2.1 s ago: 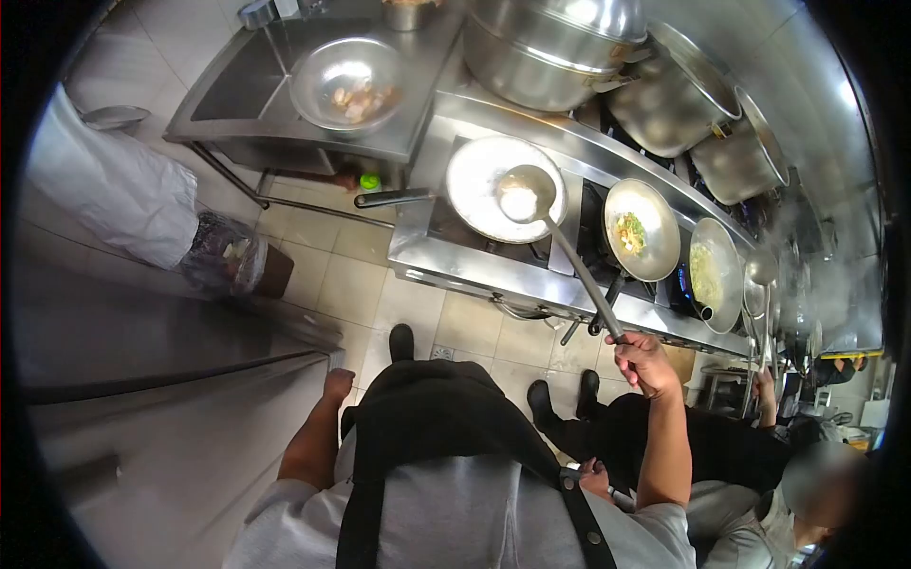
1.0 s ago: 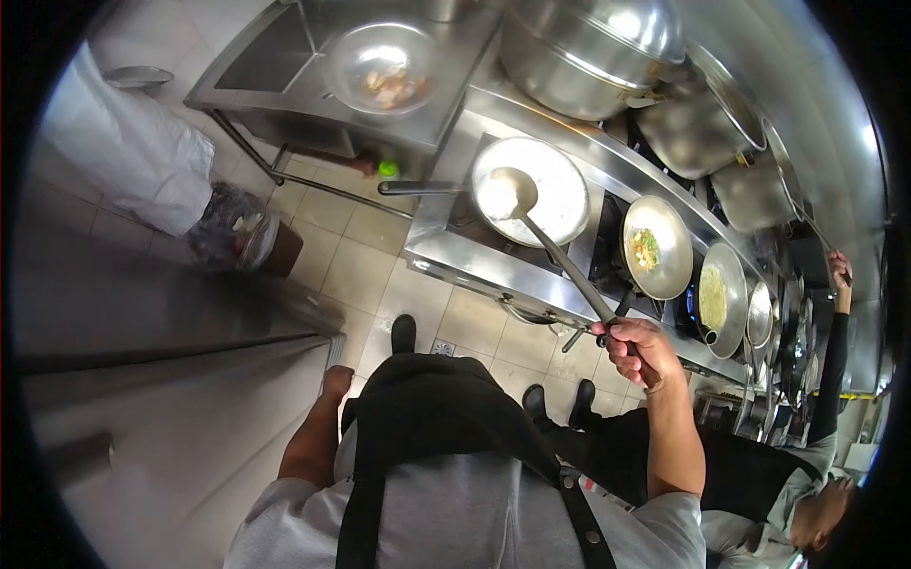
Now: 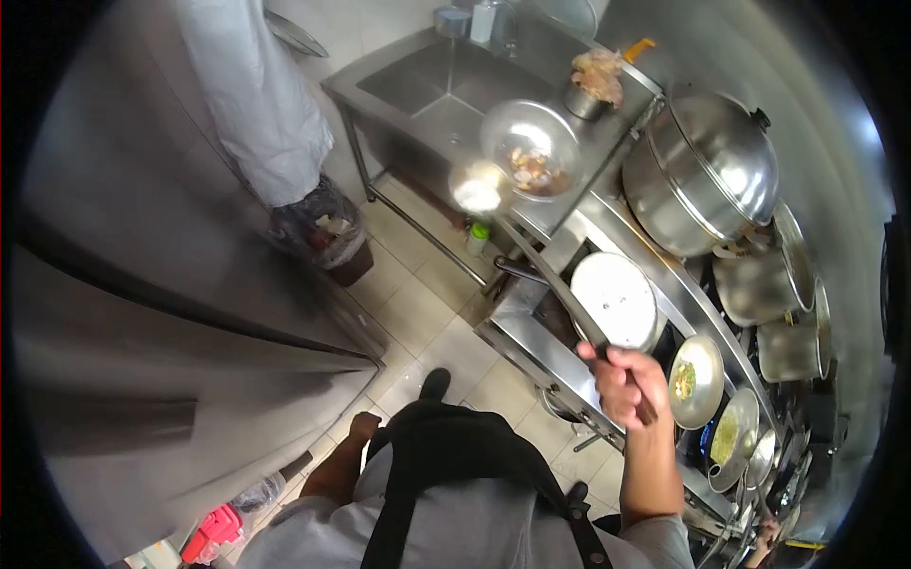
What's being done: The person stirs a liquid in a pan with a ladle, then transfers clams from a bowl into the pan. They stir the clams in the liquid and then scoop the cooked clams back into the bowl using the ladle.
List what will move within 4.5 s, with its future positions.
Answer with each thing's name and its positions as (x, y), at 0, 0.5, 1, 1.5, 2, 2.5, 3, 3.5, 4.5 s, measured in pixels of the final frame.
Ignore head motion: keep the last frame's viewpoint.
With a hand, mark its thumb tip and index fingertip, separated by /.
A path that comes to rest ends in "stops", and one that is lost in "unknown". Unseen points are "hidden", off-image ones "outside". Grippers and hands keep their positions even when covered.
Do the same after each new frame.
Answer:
long-handled metal ladle: (541, 266) (472, 93) (495, 86) (637, 302) (640, 374) (621, 377) (627, 393) stops
small stove burner knob: hidden hidden hidden hidden (604, 403) (597, 416) (595, 420) (591, 415) (582, 407)
left hand: (383, 425)/(377, 421) (368, 431)/(364, 435) (371, 420)/(366, 422) (385, 415)/(379, 415) (487, 393)/(486, 394) (553, 384)/(546, 387) (557, 386)/(554, 387) stops
right hand: (619, 346)/(586, 346) (473, 129)/(479, 138) (494, 119)/(495, 129) (618, 407)/(616, 400) (601, 460)/(610, 450) (579, 454)/(589, 441) stops

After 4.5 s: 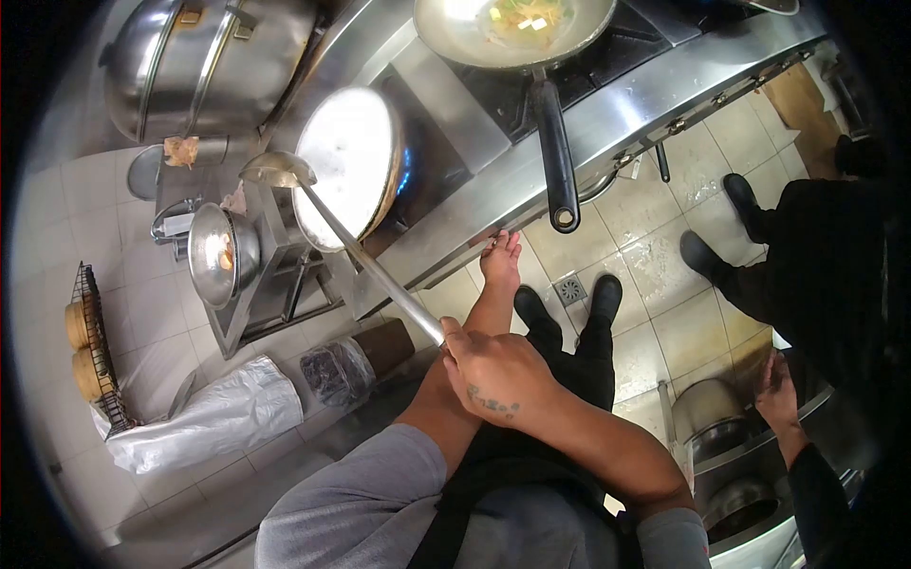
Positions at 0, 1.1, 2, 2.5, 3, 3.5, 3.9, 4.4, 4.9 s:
long-handled metal ladle: (357, 252) (357, 242) (357, 240) (346, 233) (328, 209) (293, 255) (298, 238) (300, 213) (293, 198)
left hand: (499, 229)/(500, 228) (496, 230)/(499, 229) (496, 229)/(500, 229) (509, 252)/(506, 249) (437, 383)/(438, 379) (447, 401)/(440, 398) (417, 377)/(420, 379) (436, 378)/(440, 376) (435, 380)/(439, 378)
right hand: (463, 360)/(457, 319) (450, 355)/(449, 316) (452, 350)/(452, 312) (456, 350)/(454, 308) (436, 295)/(443, 273) (373, 360)/(382, 362) (378, 357)/(386, 337) (394, 298)/(399, 293) (395, 294)/(396, 284)

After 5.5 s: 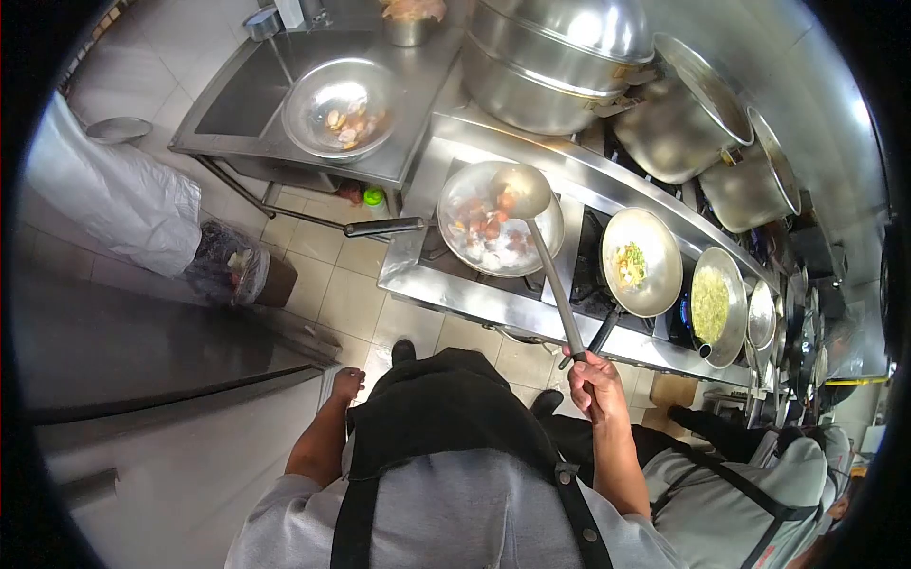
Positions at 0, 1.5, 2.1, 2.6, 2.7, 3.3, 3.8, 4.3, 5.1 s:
long-handled metal ladle: (549, 267) (413, 152) (531, 263) (558, 271) (566, 269) (573, 271) (570, 274) (567, 272) (469, 157)
left hand: (363, 370)/(361, 368) (355, 394)/(351, 398) (375, 362)/(372, 361) (419, 385)/(413, 386) (435, 395)/(429, 394) (443, 422)/(437, 424) (435, 417)/(430, 415) (430, 420)/(422, 417) (429, 425)/(426, 426)
right hand: (578, 361)/(567, 349) (460, 234)/(454, 232) (560, 353)/(565, 343) (597, 340)/(598, 342) (604, 335)/(601, 335) (604, 333)/(608, 337) (603, 340)/(607, 344) (600, 342)/(605, 346) (497, 215)/(501, 210)

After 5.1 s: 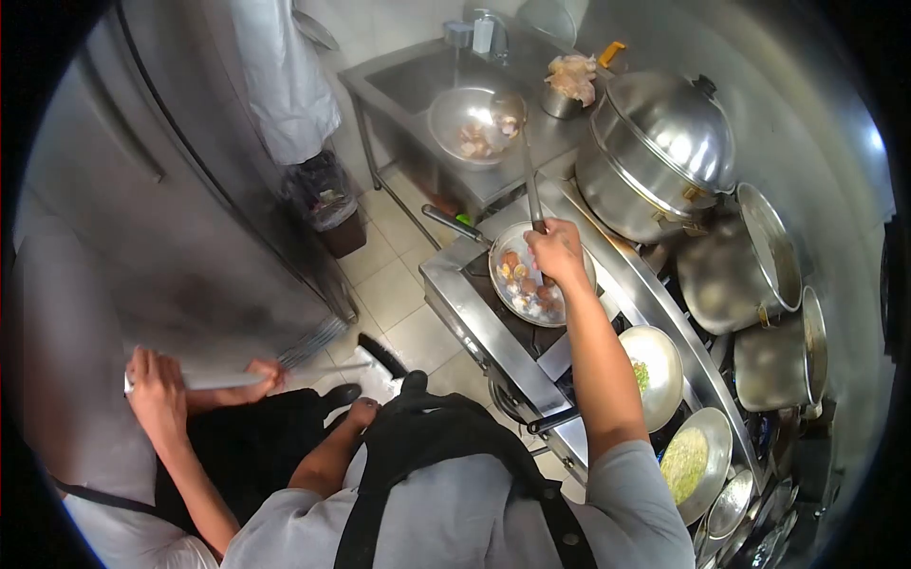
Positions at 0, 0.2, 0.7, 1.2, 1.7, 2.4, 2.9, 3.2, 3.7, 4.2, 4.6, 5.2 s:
long-handled metal ladle: (531, 182) (532, 173) (550, 289) (545, 321) (540, 319) (555, 318) (535, 332) (533, 338) (544, 341) (518, 200) (509, 171) (533, 319)
left hand: (380, 403)/(376, 404) (372, 407)/(371, 411) (381, 397)/(378, 395) (392, 383)/(388, 383) (389, 383)/(386, 382) (389, 383)/(385, 383) (388, 383)/(384, 383) (389, 384)/(385, 385) (387, 380)/(383, 382) (379, 374)/(377, 378) (366, 377)/(365, 379) (381, 369)/(378, 370)
right hand: (530, 233)/(535, 234) (532, 222)/(540, 219) (550, 373)/(552, 375) (548, 388)/(548, 393) (537, 394)/(537, 398) (555, 397)/(552, 393) (534, 423)/(535, 425) (528, 432)/(531, 431) (553, 425)/(548, 414) (524, 262)/(522, 263) (512, 235)/(524, 230) (527, 391)/(536, 388)

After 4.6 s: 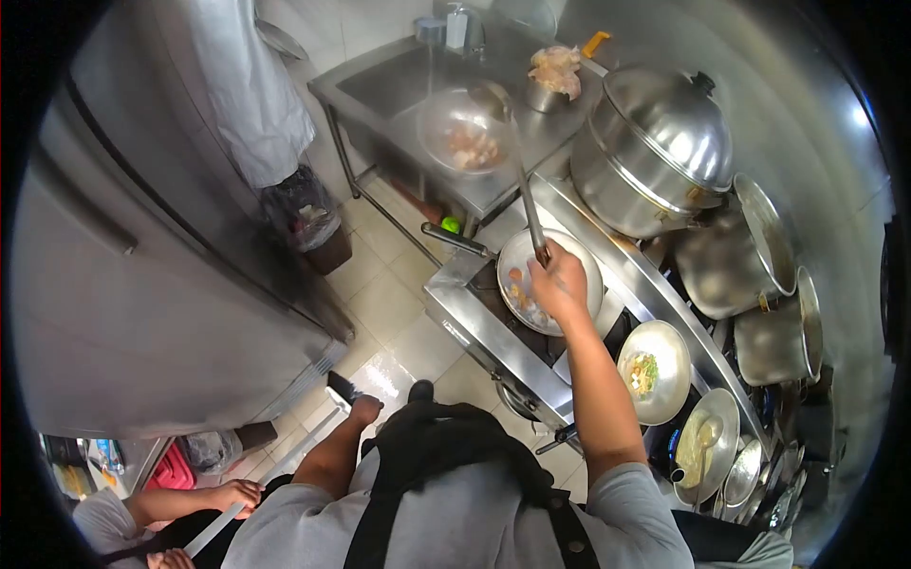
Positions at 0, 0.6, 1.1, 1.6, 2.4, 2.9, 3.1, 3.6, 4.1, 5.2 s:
long-handled metal ladle: (525, 192) (555, 337) (549, 328) (538, 328) (558, 326) (562, 326) (561, 325) (530, 318) (516, 348) (529, 321)
left hand: (380, 404)/(380, 405) (395, 393)/(391, 395) (376, 393)/(377, 393) (378, 370)/(376, 368) (388, 371)/(386, 371) (394, 386)/(391, 381) (390, 382)/(387, 380) (386, 349)/(383, 348) (403, 314)/(401, 313) (371, 341)/(366, 341)
right hand: (534, 261)/(545, 254) (558, 410)/(566, 405) (557, 403)/(553, 402) (531, 416)/(532, 412) (562, 407)/(556, 397) (564, 407)/(567, 399) (558, 411)/(563, 403) (512, 407)/(524, 398) (470, 420)/(493, 414) (509, 386)/(507, 386)

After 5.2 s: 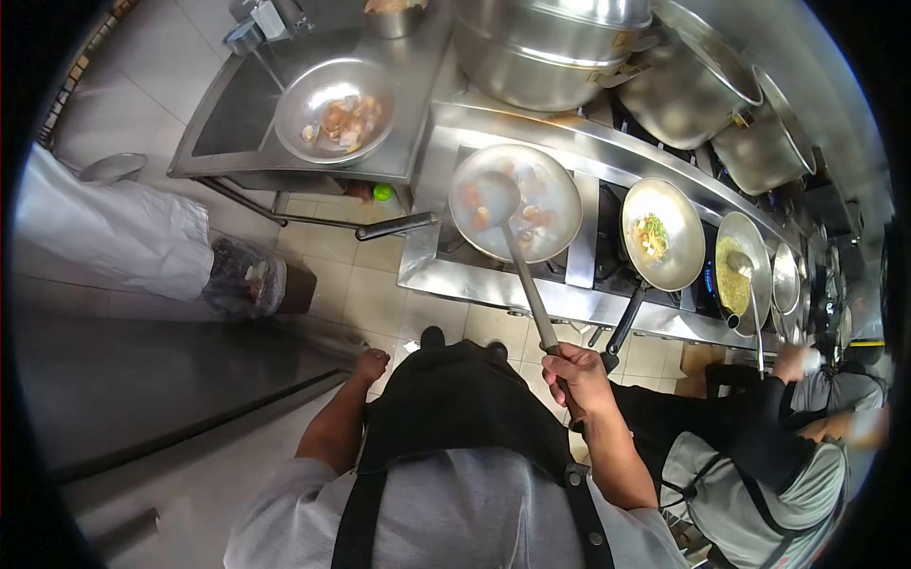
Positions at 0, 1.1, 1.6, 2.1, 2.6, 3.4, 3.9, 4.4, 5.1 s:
long-handled metal ladle: (525, 277) (526, 298) (526, 296) (531, 289) (538, 284) (400, 161) (474, 181) (555, 241) (540, 254)
left hand: (385, 357)/(382, 360) (392, 363)/(389, 364) (394, 357)/(392, 358) (394, 360)/(390, 358) (390, 367)/(387, 366) (382, 381)/(381, 380) (379, 384)/(379, 379) (391, 354)/(390, 355) (386, 380)/(386, 378)
right hand: (544, 357)/(542, 357) (548, 403)/(556, 386) (553, 402)/(557, 389) (565, 394)/(564, 390) (584, 376)/(572, 363) (434, 230)/(442, 229) (522, 297)/(526, 291) (573, 337)/(582, 316) (560, 329)/(560, 335)

